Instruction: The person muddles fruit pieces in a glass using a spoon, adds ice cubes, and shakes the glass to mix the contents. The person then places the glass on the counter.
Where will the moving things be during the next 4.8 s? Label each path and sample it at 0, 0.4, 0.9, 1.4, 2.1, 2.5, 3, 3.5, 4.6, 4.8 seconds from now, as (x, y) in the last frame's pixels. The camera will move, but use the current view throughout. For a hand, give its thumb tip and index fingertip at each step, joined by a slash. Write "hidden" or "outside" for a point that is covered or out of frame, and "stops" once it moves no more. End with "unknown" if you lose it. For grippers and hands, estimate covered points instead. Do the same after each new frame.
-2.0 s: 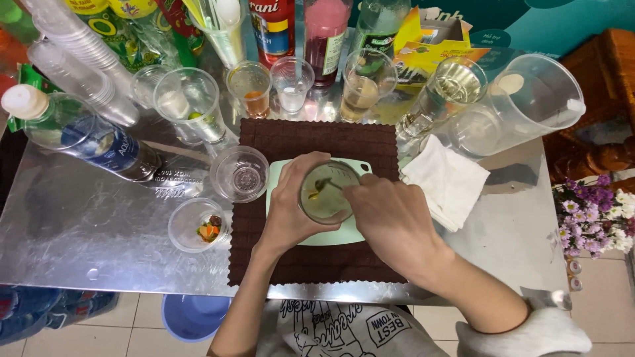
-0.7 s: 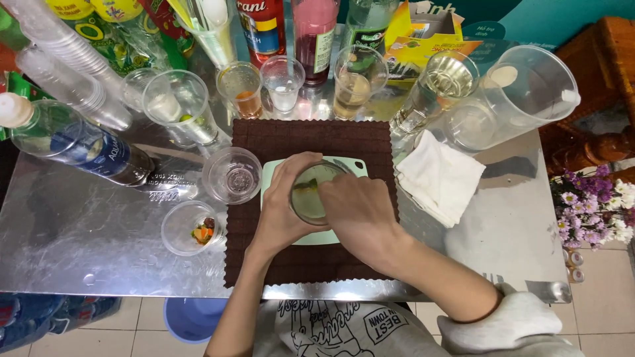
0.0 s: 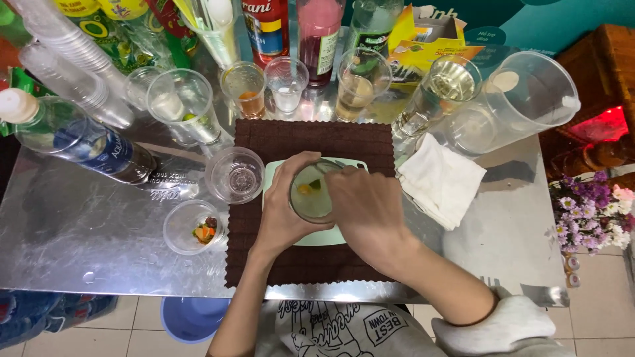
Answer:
mixing glass with citrus pieces: (317, 192) (317, 194) (337, 197) (346, 197) (333, 194) (327, 193) stops
metal spoon: (325, 170) hidden hidden hidden (339, 181) (329, 187) hidden hidden (323, 184) (325, 176)
left hand: (341, 217)/(318, 159) (342, 212)/(314, 162) (349, 218)/(346, 161) (349, 232)/(359, 166) (348, 220)/(340, 159) (345, 221)/(329, 156) (346, 220)/(327, 157) (346, 220)/(328, 158) (345, 218)/(328, 157) (343, 215)/(326, 155)
right hand: (340, 201)/(342, 199) (341, 205)/(334, 205) (362, 196)/(355, 199) (357, 215)/(367, 227) (383, 207)/(375, 220) (358, 202)/(352, 215) (350, 197)/(345, 214) (355, 198)/(347, 212) (355, 196)/(355, 214) (361, 193)/(361, 213)

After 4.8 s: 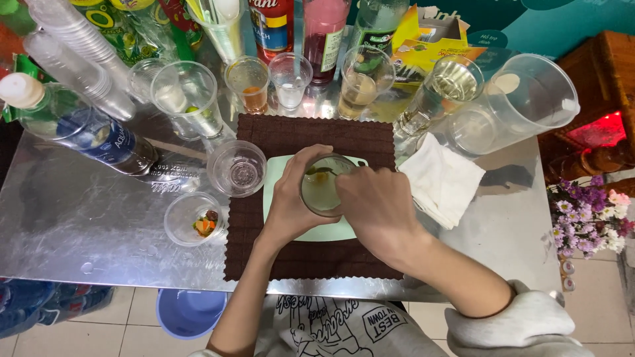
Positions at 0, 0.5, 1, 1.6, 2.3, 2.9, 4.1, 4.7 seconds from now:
left hand: (345, 210)/(329, 150) (344, 211)/(327, 148) (344, 211)/(327, 148) (344, 212)/(328, 149) (342, 211)/(325, 149) (345, 210)/(322, 148) (341, 210)/(319, 148) (346, 209)/(317, 146)
right hand: (363, 189)/(362, 209) (363, 188)/(363, 208) (360, 188)/(360, 204) (346, 188)/(344, 197) (350, 189)/(357, 201) (342, 187)/(343, 196) (349, 174)/(354, 193) (335, 194)/(338, 195)

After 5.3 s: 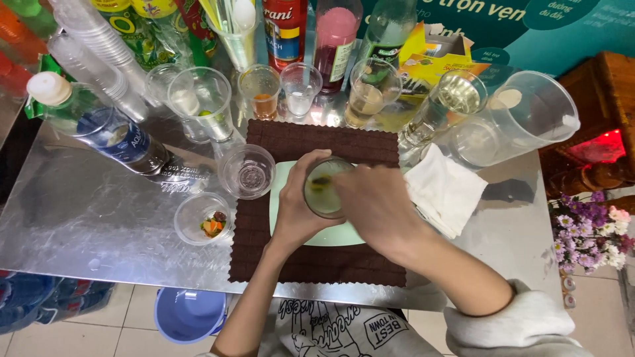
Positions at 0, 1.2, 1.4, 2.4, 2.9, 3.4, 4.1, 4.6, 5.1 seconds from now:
metal spoon: (325, 180) (331, 183) (332, 183) hidden hidden (333, 168) (331, 171) (329, 173) (325, 177)
right hand: (356, 200)/(358, 207) (350, 191)/(350, 207) (366, 202)/(370, 208) (340, 192)/(346, 197) (351, 192)/(351, 207) (368, 176)/(367, 191) (345, 194)/(340, 208) (364, 182)/(359, 199) (356, 187)/(354, 199)

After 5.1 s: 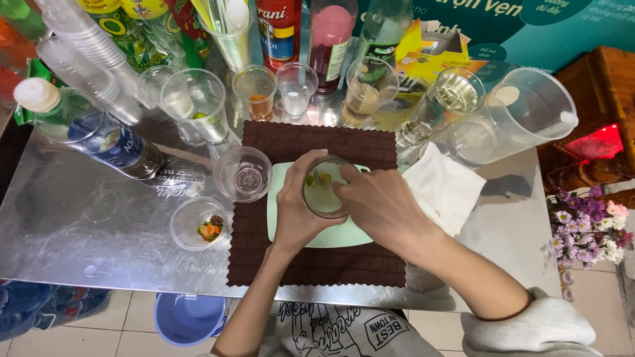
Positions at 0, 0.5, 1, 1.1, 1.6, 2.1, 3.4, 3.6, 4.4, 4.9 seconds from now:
mixing glass with citrus pieces: (329, 187) (330, 186) (331, 186) (332, 186) (338, 188) (334, 186) (339, 187) (341, 187) (343, 190) (330, 182)
metal spoon: (321, 178) (319, 184) (326, 174) (327, 174) (329, 174) hidden (335, 181) (334, 176) (335, 185) (347, 194)
left hand: (348, 210)/(323, 153) (351, 210)/(323, 153) (352, 210)/(325, 153) (353, 210)/(326, 152) (355, 208)/(333, 155) (353, 206)/(329, 153) (354, 209)/(335, 155) (356, 208)/(336, 154) (363, 213)/(343, 158) (351, 199)/(318, 148)
right hand: (353, 188)/(351, 200) (341, 202)/(351, 205) (344, 205)/(350, 194) (344, 208)/(352, 194) (347, 210)/(352, 197) (352, 196)/(355, 202) (362, 197)/(360, 209) (364, 192)/(363, 205) (359, 198)/(363, 210) (422, 156)/(417, 122)

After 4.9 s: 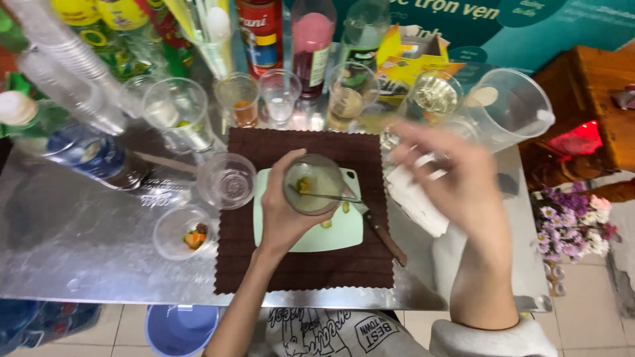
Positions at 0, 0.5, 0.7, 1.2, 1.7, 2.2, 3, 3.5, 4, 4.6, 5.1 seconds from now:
mixing glass with citrus pieces: (314, 185) (311, 175) (312, 171) (317, 172) (329, 179) (330, 179) (330, 178) (330, 177) (330, 178) (321, 165) (318, 161)
metal spoon: (330, 197) (297, 155) (301, 157) (308, 140) (319, 149) (314, 153) (314, 150) (315, 147) (315, 149) (304, 146) (301, 144)
tall clear glass of pale yellow liquid: (426, 107) (426, 107) (427, 110) (432, 114) (404, 143) (382, 148) (375, 147) (376, 150) (379, 154) (421, 133) (422, 108)
left hand: (335, 202)/(301, 153) (339, 187)/(289, 142) (343, 183)/(277, 135) (348, 188)/(318, 144) (357, 200)/(327, 149) (358, 202)/(326, 145) (357, 199)/(324, 142) (358, 196)/(321, 142) (358, 195)/(323, 144) (348, 182)/(305, 122) (343, 180)/(302, 123)
right hand: (400, 157)/(393, 124) (405, 138)/(454, 111) (394, 123)/(450, 93) (401, 129)/(456, 96) (375, 176)/(422, 122) (372, 176)/(406, 119) (374, 182)/(392, 115) (377, 187)/(392, 117) (379, 186)/(394, 120) (392, 147)/(439, 106) (397, 115)/(454, 81)

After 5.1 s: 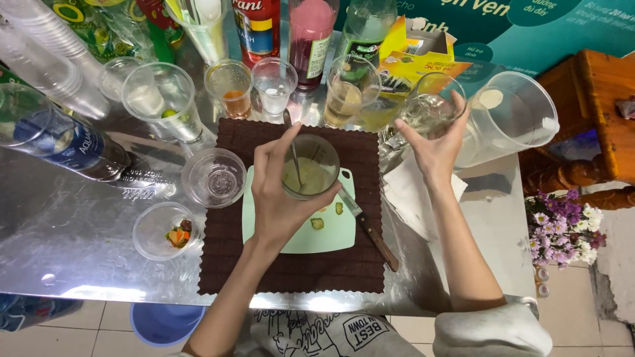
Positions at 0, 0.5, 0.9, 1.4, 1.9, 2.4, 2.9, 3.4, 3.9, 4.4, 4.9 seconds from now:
mixing glass with citrus pieces: (310, 168) (314, 178) (319, 197) (323, 200) (324, 198) (326, 196) (326, 195) (325, 195) (317, 182) (293, 152) (0, 200)
metal spoon: (293, 149) (306, 170) (326, 201) (327, 193) (341, 199) (346, 194) (343, 187) (342, 185) (330, 171) (309, 159) hidden
left hand: (335, 187)/(294, 126) (338, 202)/(256, 127) (341, 223)/(314, 160) (337, 223)/(318, 163) (337, 222)/(319, 162) (340, 228)/(322, 163) (339, 226)/(322, 162) (338, 227)/(319, 162) (336, 213)/(309, 153) (320, 179)/(270, 121) (80, 196)/outside
right hand: (397, 118)/(459, 86) (349, 155)/(371, 115) (344, 205)/(335, 207) (353, 208)/(335, 208) (355, 206)/(346, 210) (358, 207)/(354, 193) (360, 197)/(351, 183) (352, 196)/(350, 186) (335, 178)/(343, 176) (372, 203)/(374, 185) (363, 233)/(369, 204)

